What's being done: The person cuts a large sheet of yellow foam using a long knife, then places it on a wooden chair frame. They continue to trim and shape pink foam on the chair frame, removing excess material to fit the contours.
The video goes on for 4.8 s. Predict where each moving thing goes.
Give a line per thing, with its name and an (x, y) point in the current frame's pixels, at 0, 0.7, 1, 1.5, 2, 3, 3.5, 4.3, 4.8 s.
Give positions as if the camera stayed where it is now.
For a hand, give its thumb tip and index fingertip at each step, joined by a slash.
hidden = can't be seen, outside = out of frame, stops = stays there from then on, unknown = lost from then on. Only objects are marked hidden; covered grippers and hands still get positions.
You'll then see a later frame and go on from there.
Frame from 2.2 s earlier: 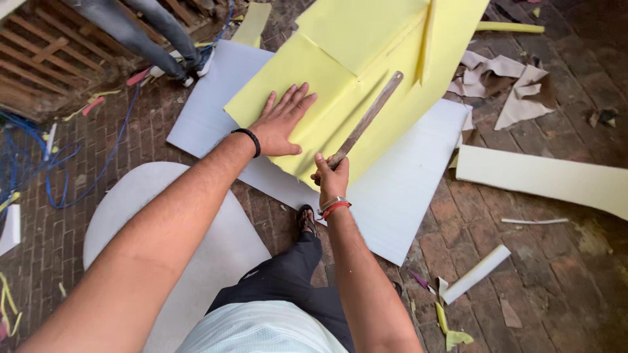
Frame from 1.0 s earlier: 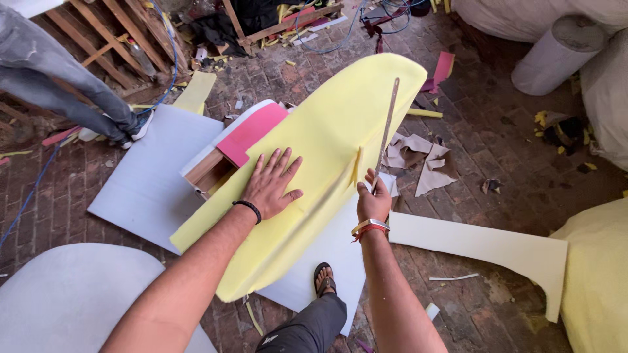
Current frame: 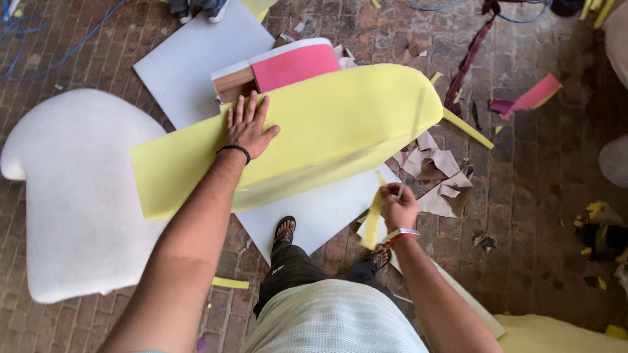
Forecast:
long metal blade knife: (412, 142) (485, 104) (477, 89) (463, 72) (444, 87) (293, 51) (201, 30) (197, 175) (211, 200)
wooden chair frame padded with pink and yellow foam: (299, 132) (297, 126) (290, 118) (285, 109) (280, 101) (170, 79) (210, 62) (216, 129) (234, 146)
thin yellow foam strip: (373, 218) (386, 198) stops
left hand: (281, 126)/(267, 92) (336, 129)/(304, 100) (332, 117)/(300, 88) (292, 99)/(274, 76) (172, 118)/(151, 113) (137, 196)/(143, 208) (158, 153)/(134, 158) (120, 305)/(145, 284) (144, 327)/(163, 320)
right hand: (383, 186)/(385, 184) (451, 147)/(446, 141) (444, 127)/(437, 124) (424, 103)/(425, 97) (402, 77)/(398, 73) outside (223, 74)/(216, 75) (232, 175)/(222, 169) (241, 202)/(240, 200)

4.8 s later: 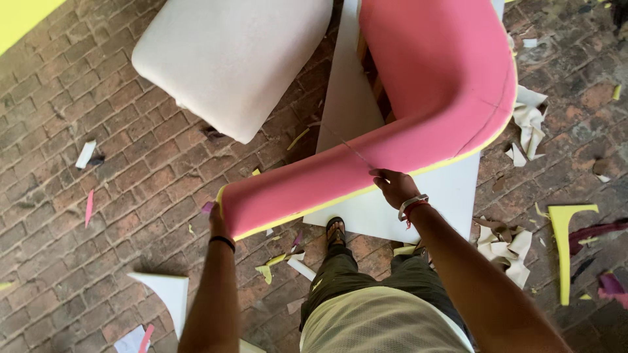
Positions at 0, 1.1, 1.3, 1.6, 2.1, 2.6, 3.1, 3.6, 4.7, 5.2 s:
long metal blade knife: (351, 149) (484, 142) (489, 137) (484, 145) (501, 132) (495, 123) (471, 153) (468, 158) (437, 166) (482, 183)
wooden chair frame padded with pink and yellow foam: (422, 127) (441, 108) (446, 111) (450, 112) (454, 111) (454, 110) (452, 111) (452, 113) (451, 114) (454, 108)
narrow pink foam sliver: hidden hidden hidden hidden hidden hidden (501, 138) (501, 138) (461, 149) (522, 155)
left hand: (213, 195)/(224, 197) (437, 147)/(443, 118) (437, 148)/(446, 120) stops
right hand: (375, 179)/(372, 173) (457, 187)/(460, 179) (461, 172)/(477, 164) (457, 176)/(474, 168) (476, 159)/(494, 151) (458, 168)/(472, 160) (441, 183)/(462, 176) (440, 187)/(461, 178) (410, 206)/(424, 198) (451, 209)/(469, 203)

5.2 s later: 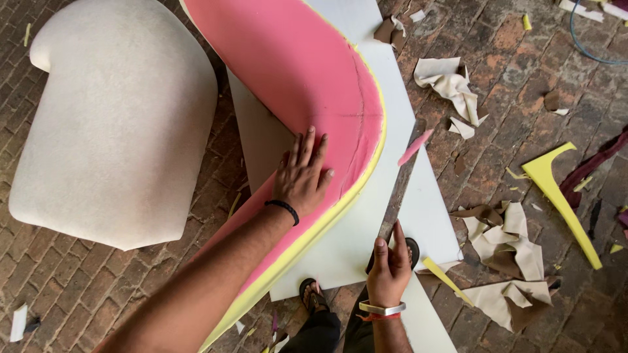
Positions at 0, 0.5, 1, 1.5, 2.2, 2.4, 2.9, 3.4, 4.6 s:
long metal blade knife: (400, 191) (380, 119) (375, 104) (371, 85) (371, 88) (368, 130) (369, 107) (380, 87) (344, 53)
narrow pink foam sliver: (415, 147) (380, 79) (373, 59) (371, 37) (372, 44) (374, 76) (375, 54) (373, 30) (426, 117)
left hand: (331, 171)/(323, 134) (343, 130)/(332, 96) (343, 133)/(331, 97) (341, 133)/(330, 97) (342, 131)/(331, 95) (342, 133)/(331, 96) (343, 131)/(332, 95) (332, 110)/(313, 77) (327, 92)/(306, 63)
right hand: (380, 239)/(400, 221) (380, 173)/(390, 155) (376, 154)/(386, 135) (374, 154)/(383, 136) (370, 163)/(380, 143) (366, 172)/(377, 150) (365, 177)/(376, 160) (391, 149)/(398, 130) (370, 107)/(370, 90)

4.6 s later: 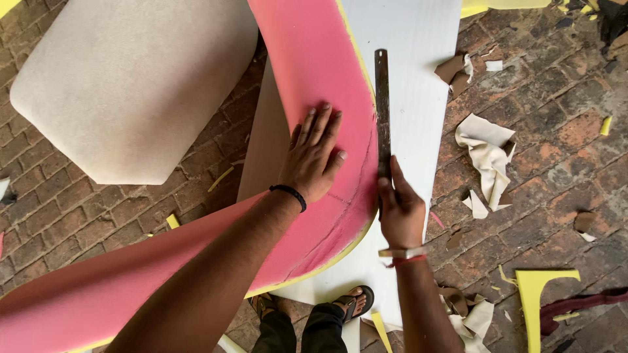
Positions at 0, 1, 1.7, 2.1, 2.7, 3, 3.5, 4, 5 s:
long metal blade knife: (383, 116) (377, 124) (374, 140) (369, 162) (387, 140) (379, 167) (399, 119) (393, 112) (441, 66)
ragged pink foam shaving: hidden hidden (367, 156) (367, 156) (382, 134) (376, 156) (395, 114) (388, 106) (442, 55)
right hand: (382, 188)/(392, 167) (375, 205)/(385, 185) (364, 217)/(378, 196) (357, 243)/(370, 220) (382, 205)/(393, 185) (373, 224)/(387, 201) (399, 186)/(407, 163) (400, 178)/(410, 156) (392, 118)/(404, 120)

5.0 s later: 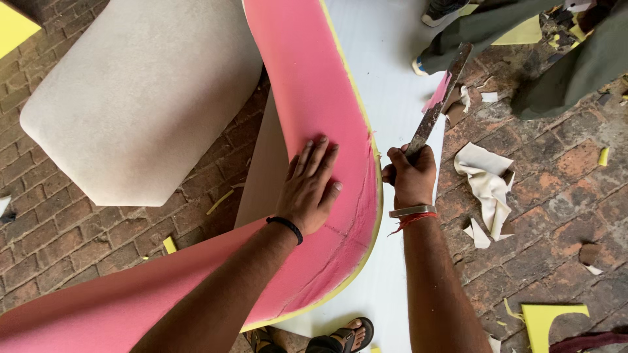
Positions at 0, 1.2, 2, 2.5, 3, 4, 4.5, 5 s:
long metal blade knife: (438, 102) (407, 106) (423, 242) (419, 316) (388, 293) (369, 247) (379, 224) (369, 241)
wooden chair frame padded with pink and yellow foam: (314, 211) (314, 213) (312, 214) (303, 254) (303, 254) (310, 234) stops
ragged pink foam shaving: (438, 92) (406, 97) (419, 241) (389, 331) hidden hidden hidden hidden
left hand: (339, 182)/(334, 142) (332, 187)/(329, 148) (337, 179)/(333, 141) (374, 331)/(378, 321) (332, 294)/(316, 289) (326, 254)/(330, 209) stops
right hand: (391, 149)/(402, 152) (369, 143)/(378, 145) (389, 307)/(381, 295) outside outside/(378, 345) (347, 290)/(367, 276) (346, 291)/(368, 273) (338, 301)/(359, 286)

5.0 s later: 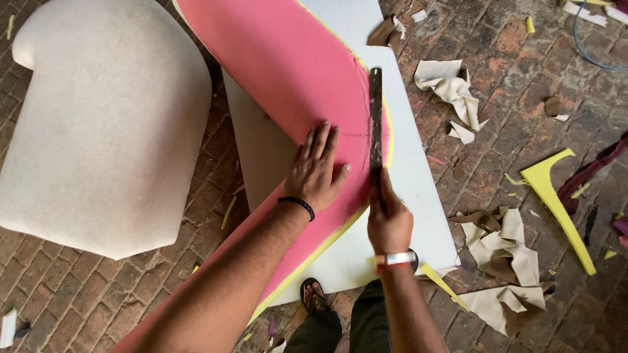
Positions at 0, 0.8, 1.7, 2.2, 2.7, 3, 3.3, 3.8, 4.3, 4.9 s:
long metal blade knife: (376, 129) (372, 157) (358, 169) (377, 129) (375, 137) (373, 145) (361, 150) (387, 132) (380, 156) (378, 156)
right hand: (374, 191)/(384, 172) (358, 216)/(374, 197) (352, 225)/(366, 204) (364, 197)/(377, 177) (365, 195)/(379, 174) (361, 202)/(376, 182) (351, 216)/(366, 193) (376, 199)/(389, 180) (368, 205)/(385, 184) (363, 216)/(380, 198)

